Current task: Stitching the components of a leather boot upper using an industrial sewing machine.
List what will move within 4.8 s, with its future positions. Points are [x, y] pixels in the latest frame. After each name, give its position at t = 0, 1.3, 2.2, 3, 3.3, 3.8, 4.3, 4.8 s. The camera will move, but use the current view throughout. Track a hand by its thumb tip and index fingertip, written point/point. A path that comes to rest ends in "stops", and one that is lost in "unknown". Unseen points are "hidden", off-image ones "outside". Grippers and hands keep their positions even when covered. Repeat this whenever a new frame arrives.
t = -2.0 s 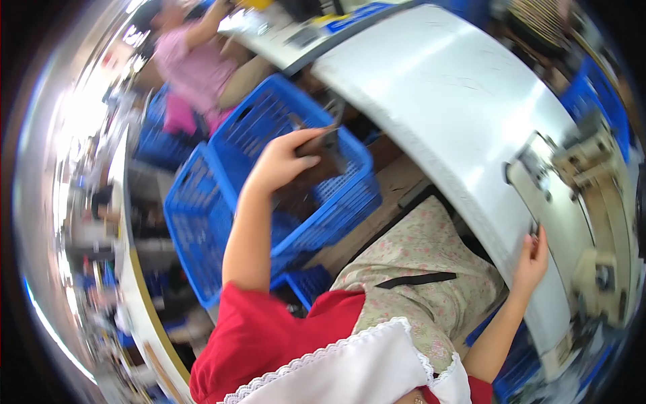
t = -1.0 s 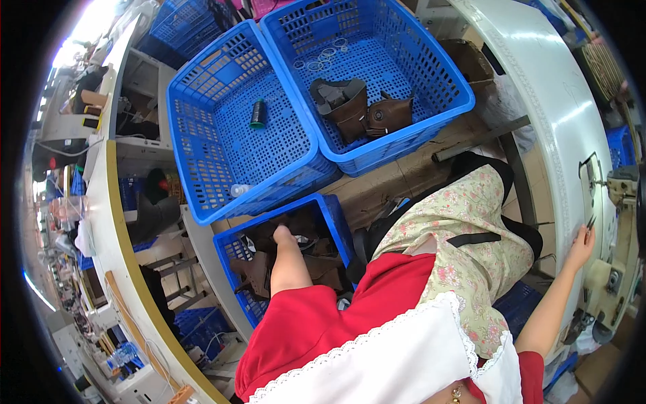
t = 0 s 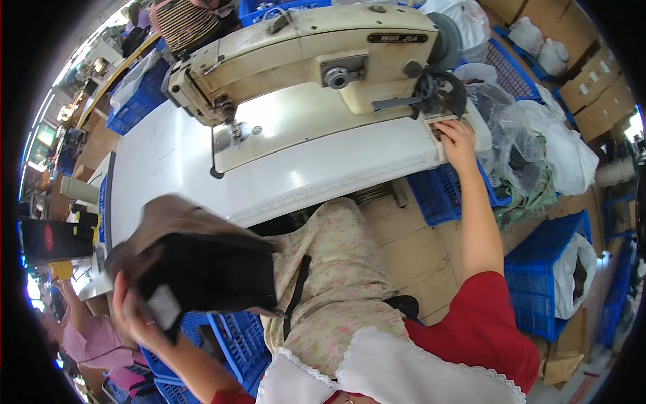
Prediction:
brown leather boot upper: [197, 263] [308, 294] [314, 288] [315, 273] [302, 254] [281, 224] [261, 254] [252, 244]
curved black strip: hidden hidden hidden [472, 76] [519, 99] [337, 195] [351, 171] [340, 182]
left hand: [127, 295]/[121, 275] [289, 238]/[299, 209] [278, 269]/[294, 251] [280, 256]/[292, 238] [268, 242]/[277, 220] [255, 227]/[252, 193] [251, 249]/[248, 220] [242, 239]/[236, 211]
right hand: [444, 135]/[437, 123] [303, 307]/[286, 308] [364, 249]/[354, 253] [473, 78]/[476, 77] [527, 106]/[532, 97] [335, 227]/[334, 204] [360, 196]/[344, 177] [352, 217]/[332, 224]

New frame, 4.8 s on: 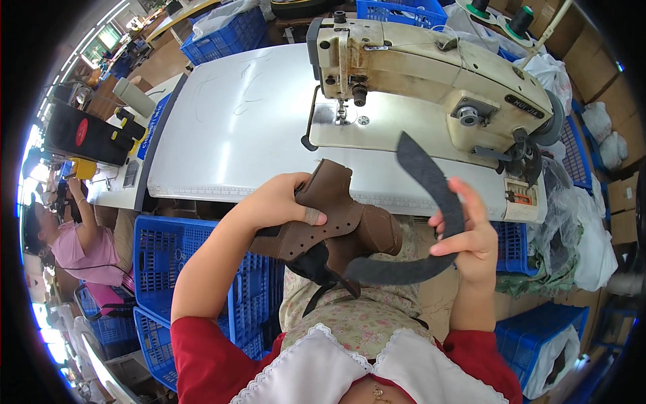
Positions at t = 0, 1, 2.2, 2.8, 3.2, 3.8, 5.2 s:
brown leather boot upper: [328, 230] [313, 173] [316, 180] [307, 178] [309, 175] [315, 174] [301, 185]
curved black strip: [451, 214] [364, 160] [383, 162] [354, 168] [371, 199] [369, 172] [380, 182]
left hand: [323, 223]/[320, 190] [321, 154]/[320, 147] [339, 137]/[314, 137] [332, 129]/[323, 140] [331, 135]/[318, 140] [331, 143]/[319, 144] [311, 142]/[290, 150]
right hand: [444, 246]/[436, 249] [361, 187]/[348, 172] [381, 161]/[373, 139] [356, 171]/[356, 166] [347, 172]/[351, 170] [355, 174]/[363, 162] [359, 132]/[367, 138]

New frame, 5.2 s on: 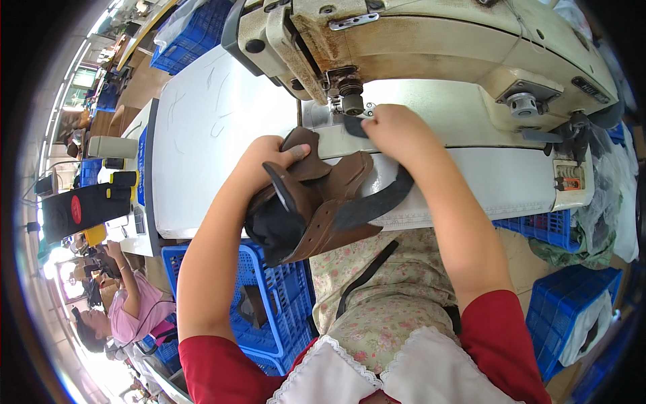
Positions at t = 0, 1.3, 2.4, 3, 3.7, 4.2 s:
brown leather boot upper: [308, 202] [321, 189] [328, 186] stops
curved black strip: [402, 182] [411, 193] [410, 154] [408, 178] [410, 177] [413, 174]
left hand: [306, 149]/[286, 161] [326, 133]/[302, 147] [326, 125]/[303, 139] stops
right hand: [364, 122]/[376, 125] [352, 135]/[368, 138] [357, 121]/[369, 125] [356, 124]/[372, 126] [357, 130]/[369, 132] [357, 130]/[371, 133]

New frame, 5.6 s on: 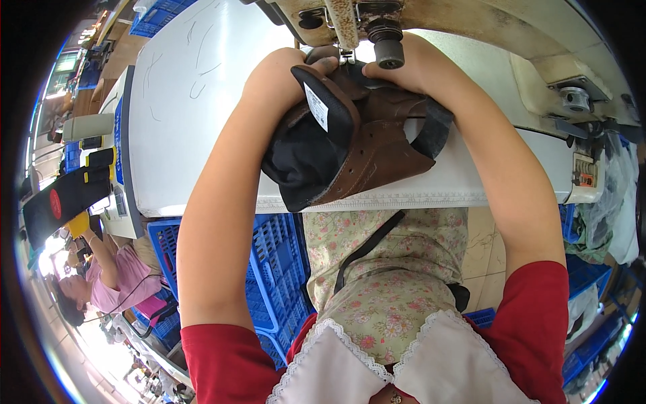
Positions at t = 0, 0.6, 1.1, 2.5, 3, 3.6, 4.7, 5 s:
brown leather boot upper: [343, 141] [343, 141] [343, 141] [332, 145] [333, 134] [333, 126] [327, 122] [325, 118]
curved black strip: [437, 123] [437, 122] [436, 124] [416, 130] [418, 118] [415, 107] [419, 122] [420, 122]
left hand: [333, 63]/[308, 76] [332, 67]/[311, 70] [335, 67]/[313, 69] [326, 95]/[315, 85] [320, 81]/[313, 69] [329, 65]/[325, 56] [309, 79]/[286, 75] [310, 75]/[281, 78]
right hand: [362, 78]/[381, 62] [363, 78]/[382, 64] [362, 77]/[380, 63] [374, 77]/[379, 72] [365, 67]/[381, 62] [366, 64]/[382, 56] [374, 77]/[387, 78] [374, 75]/[391, 82]

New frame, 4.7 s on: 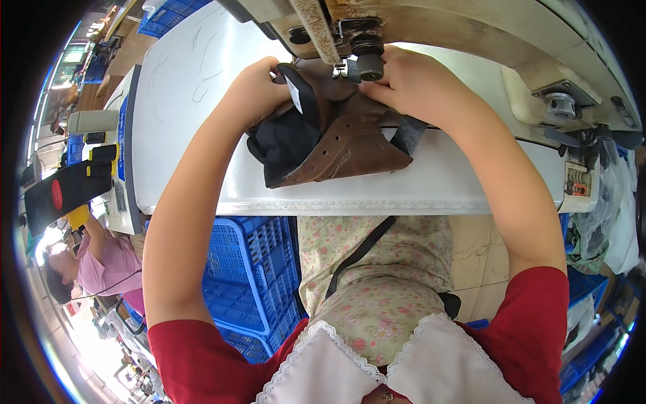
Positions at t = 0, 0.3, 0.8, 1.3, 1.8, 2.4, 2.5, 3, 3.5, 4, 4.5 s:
brown leather boot upper: [321, 129] [319, 126] [311, 117] [306, 107] [292, 109] [281, 104] [279, 105] [269, 104] [269, 98] [260, 86] [258, 72]
curved black strip: [409, 131] [410, 132] [396, 133] [383, 135] [388, 113] [378, 112] [377, 114] [383, 120] [387, 118] [366, 114] [351, 110]
left hand: [306, 88]/[285, 83] [308, 84]/[281, 86] [302, 71]/[293, 61] [295, 58]/[284, 51] [266, 142]/[260, 142] [350, 118]/[355, 98] [347, 121]/[354, 97] [353, 121]/[358, 103] [355, 122]/[358, 109] [340, 113]/[344, 105] [326, 109]/[332, 100]
right hand: [366, 88]/[380, 89] [367, 86]/[384, 93] [361, 82]/[376, 89] [355, 84]/[374, 91] [409, 133]/[388, 99] [394, 119]/[375, 99] [395, 120]/[374, 98] [400, 122]/[372, 102] [403, 122]/[375, 100] [380, 121]/[360, 97] [367, 120]/[354, 96]

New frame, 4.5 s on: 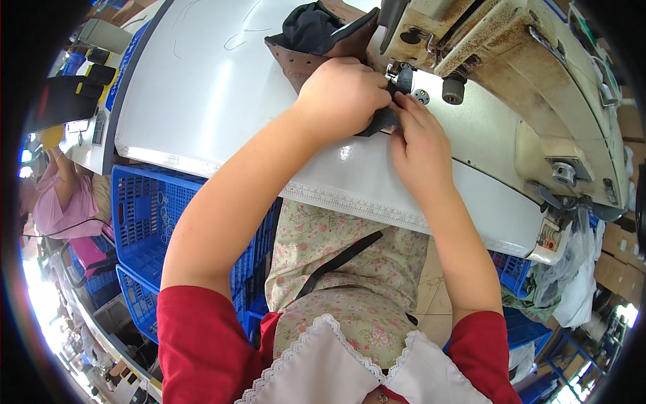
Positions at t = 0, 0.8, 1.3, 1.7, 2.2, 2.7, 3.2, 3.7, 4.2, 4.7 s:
brown leather boot upper: [321, 45] [321, 43] [323, 41] [323, 40] [323, 35] [325, 31] [333, 26] [332, 20] [330, 20] [324, 24]
curved black strip: [386, 117] [397, 134] [393, 132] [388, 127] [382, 119] [379, 114] [373, 115] [374, 103] stops
left hand: [362, 107]/[372, 102] [358, 102]/[379, 98] [355, 99]/[375, 95] [355, 98]/[374, 95] [355, 87]/[373, 86] [345, 83]/[371, 82] [346, 90]/[374, 91] [352, 85]/[378, 82] [353, 90]/[368, 85] [356, 92]/[369, 86]
right hand: [397, 132]/[394, 105] [413, 133]/[400, 110] [403, 135]/[397, 113] [396, 136]/[396, 113] [391, 131]/[394, 110] [385, 133]/[391, 111] [384, 135]/[382, 120] [381, 133]/[386, 108] stops

